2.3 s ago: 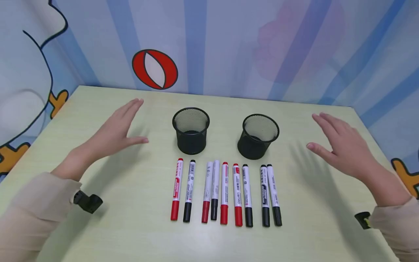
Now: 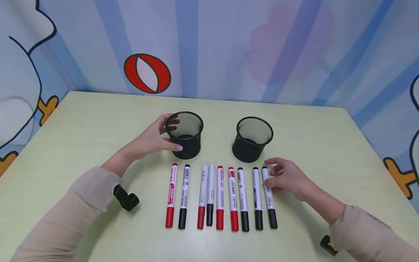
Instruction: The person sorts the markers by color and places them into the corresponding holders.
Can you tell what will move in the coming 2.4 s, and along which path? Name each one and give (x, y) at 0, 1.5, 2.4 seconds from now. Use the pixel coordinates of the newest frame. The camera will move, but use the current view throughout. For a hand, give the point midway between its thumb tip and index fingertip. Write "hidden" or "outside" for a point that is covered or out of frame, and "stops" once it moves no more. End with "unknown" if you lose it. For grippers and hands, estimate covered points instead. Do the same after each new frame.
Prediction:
white marker with black cap: (269, 197) (282, 182) (287, 161)
right hand: (259, 170) (273, 156) (278, 137)

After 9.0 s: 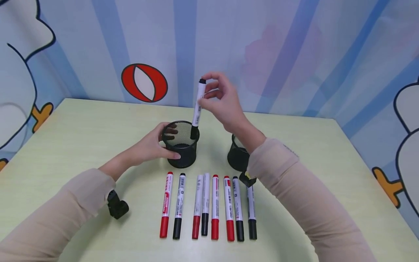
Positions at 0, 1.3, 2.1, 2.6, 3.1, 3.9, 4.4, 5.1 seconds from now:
white marker with black cap: (198, 109) (192, 124) (190, 132) (190, 134) stops
right hand: (201, 93) (193, 110) (190, 119) (190, 122) (190, 125) (192, 125) (197, 124) (211, 127)

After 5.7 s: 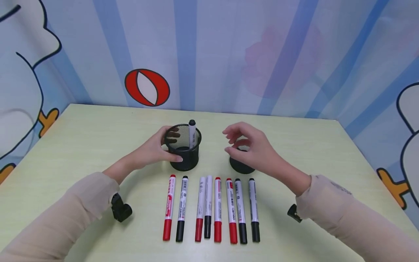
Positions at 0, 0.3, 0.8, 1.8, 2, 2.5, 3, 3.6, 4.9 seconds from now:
white marker with black cap and black label: (253, 210) (253, 210) (253, 210) (253, 210) (253, 210) (253, 210) (252, 209) (256, 210) (262, 196)
right hand: (223, 141) (233, 149) (249, 154) (252, 176) (251, 176) (248, 178) (245, 181) (247, 181) (254, 165)

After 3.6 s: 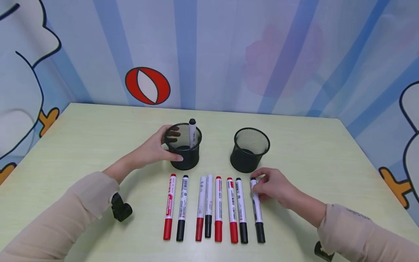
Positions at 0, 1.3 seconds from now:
white marker with black cap and black label: (257, 210) (263, 196)
right hand: (248, 181) (255, 165)

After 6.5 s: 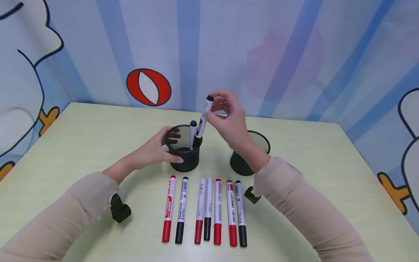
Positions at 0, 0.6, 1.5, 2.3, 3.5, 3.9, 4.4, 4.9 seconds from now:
white marker with black cap and black label: (203, 122) (200, 129) (197, 138) (196, 143) stops
right hand: (208, 106) (203, 114) (199, 126) (197, 132) (204, 131) (216, 135) (233, 143) (242, 156)

